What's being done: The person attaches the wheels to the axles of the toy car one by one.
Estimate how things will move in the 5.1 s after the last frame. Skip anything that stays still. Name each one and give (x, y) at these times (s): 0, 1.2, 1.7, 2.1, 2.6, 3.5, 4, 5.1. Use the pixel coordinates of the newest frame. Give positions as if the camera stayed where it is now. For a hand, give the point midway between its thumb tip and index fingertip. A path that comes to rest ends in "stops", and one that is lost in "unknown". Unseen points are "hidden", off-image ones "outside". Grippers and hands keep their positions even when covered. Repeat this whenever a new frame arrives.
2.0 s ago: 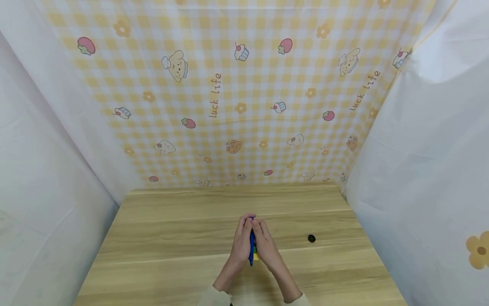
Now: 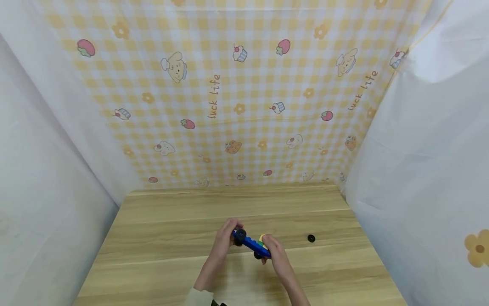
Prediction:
blue toy car with yellow and green blocks: (253, 244) (261, 240) (259, 250) (250, 252) (241, 249) (242, 251) (242, 250) (247, 248)
small black toy wheel: (312, 238) (312, 238) (312, 238) (312, 238) (312, 238) (296, 240) (275, 232) (251, 236)
left hand: (238, 225) (253, 243) (250, 237) (240, 236) (232, 235) (234, 235) (234, 230) (243, 230)
right hand: (259, 244) (266, 231) (259, 235) (263, 238) (310, 240) (293, 241) (271, 236) (246, 237)

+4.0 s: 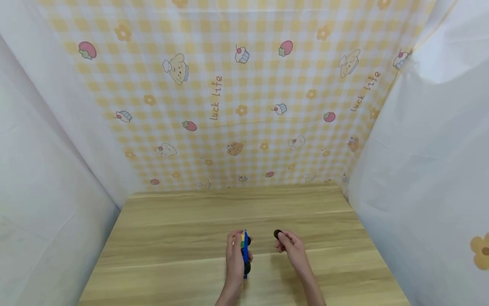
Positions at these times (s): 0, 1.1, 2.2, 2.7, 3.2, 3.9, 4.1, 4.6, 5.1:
blue toy car with yellow and green blocks: (245, 252) (250, 250) (254, 256) (253, 256) (253, 258) (250, 256) (250, 255) (255, 256) (254, 260)
small black toy wheel: (278, 235) (255, 239) hidden hidden (255, 247) (252, 244) (254, 244) (262, 245) (261, 251)
left hand: (237, 233) (246, 232) (250, 236) (249, 238) (246, 238) (242, 238) (245, 239) (245, 245) (249, 261)
right hand: (274, 238) (249, 240) (252, 246) (251, 249) (253, 248) (248, 257) (248, 259) (255, 259) (255, 263)

